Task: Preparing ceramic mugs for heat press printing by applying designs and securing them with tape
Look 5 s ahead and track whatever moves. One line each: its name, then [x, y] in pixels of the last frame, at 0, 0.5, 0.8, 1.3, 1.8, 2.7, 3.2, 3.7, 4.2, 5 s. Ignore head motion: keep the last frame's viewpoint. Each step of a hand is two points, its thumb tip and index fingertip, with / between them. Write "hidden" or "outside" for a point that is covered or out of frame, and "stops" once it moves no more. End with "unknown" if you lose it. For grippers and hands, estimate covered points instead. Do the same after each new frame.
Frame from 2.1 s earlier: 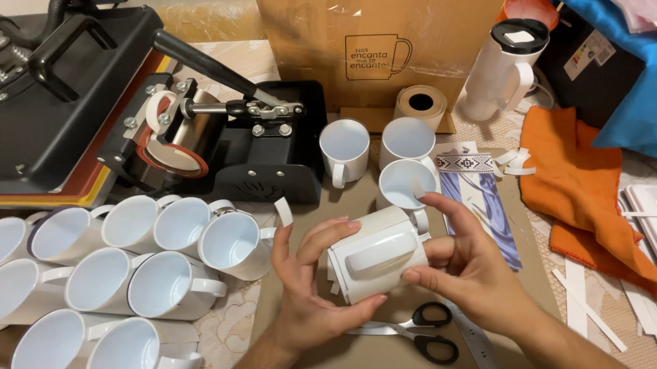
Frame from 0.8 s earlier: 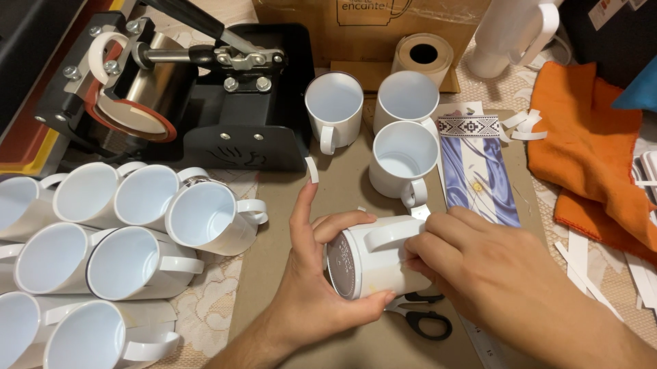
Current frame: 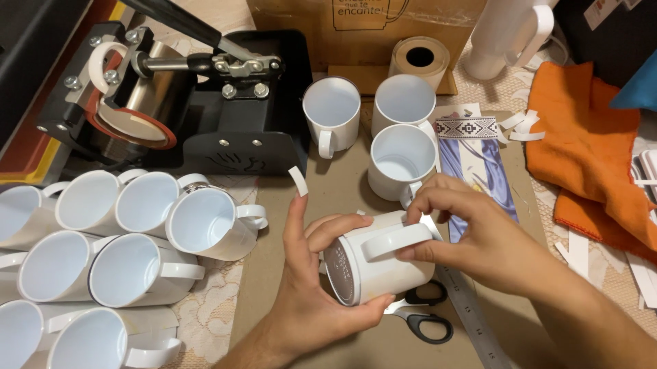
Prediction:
white mug wrapped in transfer paper: [378, 258] [376, 252] [380, 244] [379, 244] [378, 248] [380, 270] [355, 257] [345, 259] [343, 258] [336, 250]
short piece of white tape: [299, 180] [310, 187] [416, 295] [418, 300] [411, 152] [406, 245] [402, 312] [390, 291] hidden hidden
left hand: [388, 295]/[299, 196] [389, 288]/[304, 199] [395, 292]/[399, 295] [387, 285]/[398, 295] [386, 329]/[389, 356] [381, 292]/[347, 195] [364, 304]/[306, 190] [359, 306]/[279, 196] [363, 303]/[272, 200] [341, 295]/[263, 190]
right hand: [404, 254]/[412, 232] [404, 287]/[406, 224] [453, 274]/[428, 272] [468, 291]/[435, 286] [425, 232]/[412, 164] [394, 279]/[388, 205] [409, 316]/[416, 326] [403, 297]/[409, 287] [402, 282]/[404, 269] [383, 336]/[391, 255]

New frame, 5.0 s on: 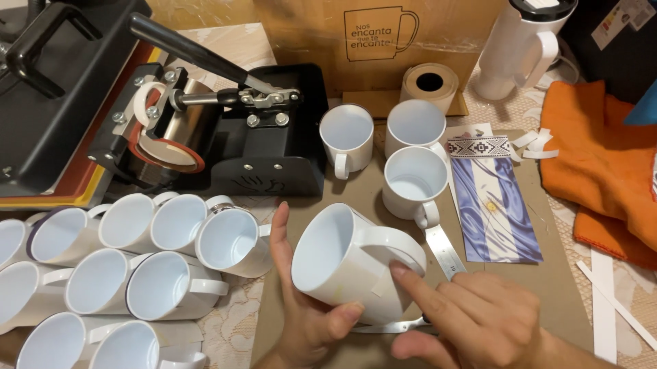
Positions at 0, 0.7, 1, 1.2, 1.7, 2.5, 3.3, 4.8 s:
white mug wrapped in transfer paper: [351, 263] [348, 270] [350, 264] [346, 264] [365, 283] [416, 249] [418, 268] [411, 276]
left hand: [356, 306]/[284, 208] [353, 320]/[272, 212] [361, 313]/[272, 209] [364, 309]/[266, 212] [397, 317]/[315, 235] [388, 308]/[369, 220] [427, 352]/[365, 247] [405, 337]/[366, 236]
right hand: [398, 347]/[404, 268] [406, 356]/[391, 282] [397, 357]/[389, 280] [410, 353]/[393, 286] [443, 295]/[433, 293] [465, 195]/[468, 229] [448, 200]/[408, 209] [442, 221]/[464, 250]

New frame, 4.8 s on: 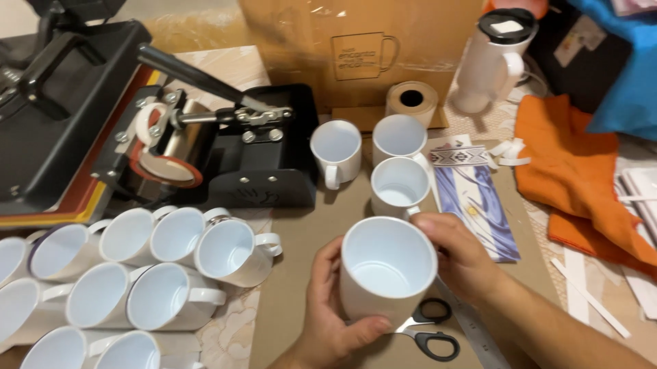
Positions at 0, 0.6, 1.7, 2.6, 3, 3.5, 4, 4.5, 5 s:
white mug wrapped in transfer paper: [387, 271] [649, 64] [454, 136] [363, 189] [366, 195] stops
plain white ceramic mug: [400, 187] [400, 187] [351, 246] [337, 286] [370, 272] stops
plain white ceramic mug: [399, 138] [399, 138] [399, 138] [399, 138] [399, 138] [399, 138] [399, 138] [407, 153] [413, 163]
long steel ruler: [467, 320] [467, 320] [467, 320] [467, 320] [467, 320] [499, 337] [501, 331] [507, 345] [532, 357]
left hand: [382, 325]/[348, 238] [361, 265]/[362, 263] [335, 282]/[335, 267] [325, 328]/[331, 314] [360, 299]/[364, 299] [345, 293]/[364, 289] [366, 309]/[367, 286] [412, 180]/[420, 156] [400, 152]/[409, 150]
right hand: [417, 222]/[438, 248] outside [535, 144]/[524, 185] [391, 208]/[386, 205] [448, 322]/[481, 302] [496, 337]/[481, 290] [486, 342]/[503, 310] [500, 347]/[510, 322] outside

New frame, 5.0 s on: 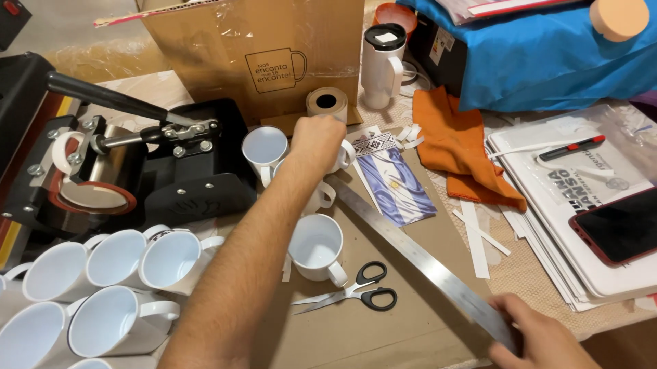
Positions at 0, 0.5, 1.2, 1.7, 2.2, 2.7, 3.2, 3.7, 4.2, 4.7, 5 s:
plain white ceramic mug: [339, 154] [332, 151] [318, 138] stops
long steel ruler: [452, 285] [503, 168] [443, 88] [433, 83] [445, 118] stops
Argentine flag print with patterned border: [393, 179] [393, 179] [393, 179] [393, 179] [386, 177] [396, 152] [366, 130] stops
thin curved white paper offcut: hidden hidden hidden hidden hidden [425, 164] [449, 143] [477, 118] stops
strip of white tape: [275, 250] [275, 250] [275, 250] [275, 250] [275, 250] [275, 250] [275, 250] [275, 250] [269, 252] [347, 180] [326, 186]
left hand: [326, 146]/[333, 143] [343, 159]/[329, 148] [302, 232]/[297, 232] [302, 234]/[298, 234] [293, 238]/[273, 208] [282, 236]/[269, 212] [280, 235]/[269, 215] [274, 256]/[271, 244] [272, 251]/[268, 249] [341, 209]/[344, 206] [289, 165]/[301, 157]
right hand: [497, 348]/[487, 308] [510, 213]/[518, 187] [441, 103]/[447, 87] [421, 104]/[446, 83] [384, 186]/[403, 155] [437, 136]/[429, 138] [467, 134]/[475, 105] [350, 228]/[353, 228] [361, 219]/[364, 224] [364, 188]/[336, 181] [344, 191]/[340, 174]

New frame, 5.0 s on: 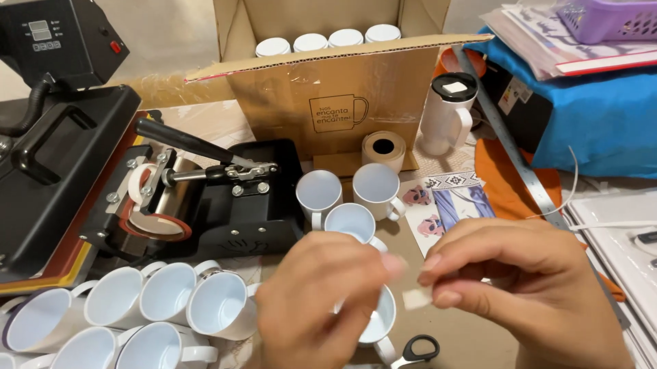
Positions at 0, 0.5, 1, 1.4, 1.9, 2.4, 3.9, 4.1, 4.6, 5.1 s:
strip of white tape: [417, 298] [385, 266] [396, 284] [403, 294] [412, 282] [394, 252] [485, 125] [417, 218] [393, 242] [399, 249]
left hand: [378, 272]/[396, 267] [389, 264]/[395, 270] [394, 272]/[400, 283] [398, 279]/[404, 292] [402, 276]/[407, 290] [346, 248]/[353, 265] [385, 248]/[384, 248] [366, 227]/[372, 216] [372, 246]/[370, 241] [389, 255]/[378, 244]
right hand: [430, 295]/[428, 275] [410, 263]/[411, 251] [416, 274]/[417, 261] [417, 276]/[417, 265] [442, 272]/[412, 278] [632, 276]/[607, 263] [513, 127]/[493, 124] [477, 201]/[444, 201] [451, 214]/[419, 216] [454, 219]/[425, 223]

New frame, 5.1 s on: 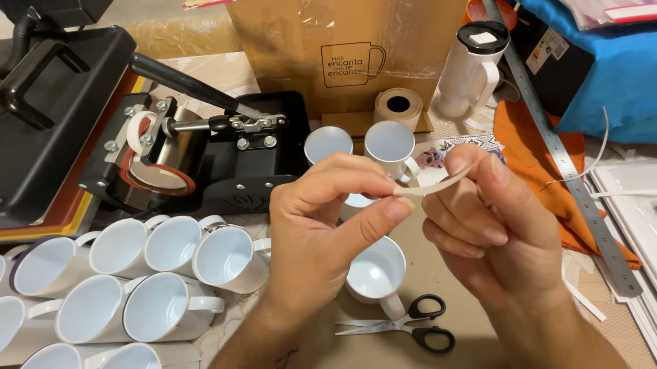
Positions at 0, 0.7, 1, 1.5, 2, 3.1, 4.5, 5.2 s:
black-handled scissors: [404, 325] [404, 325] [404, 325] [404, 325] [410, 330] [425, 269] [435, 269] [519, 313]
strip of white tape: [431, 187] [424, 180] [417, 176] [388, 154] [402, 172] [399, 182] [402, 167] [362, 157]
left hand: [406, 206]/[394, 194] [401, 194]/[358, 134] [388, 185]/[383, 178] [348, 166]/[364, 158] [357, 182]/[380, 177] [358, 183]/[368, 186] [362, 168]/[368, 173] [341, 181]/[287, 125]
right hand: [486, 167]/[452, 170] [471, 183]/[450, 178] [460, 175]/[440, 170] [435, 294]/[415, 274] [425, 343]/[401, 319] [385, 316]/[408, 270] [409, 318]/[426, 290] [509, 365]/[484, 313]

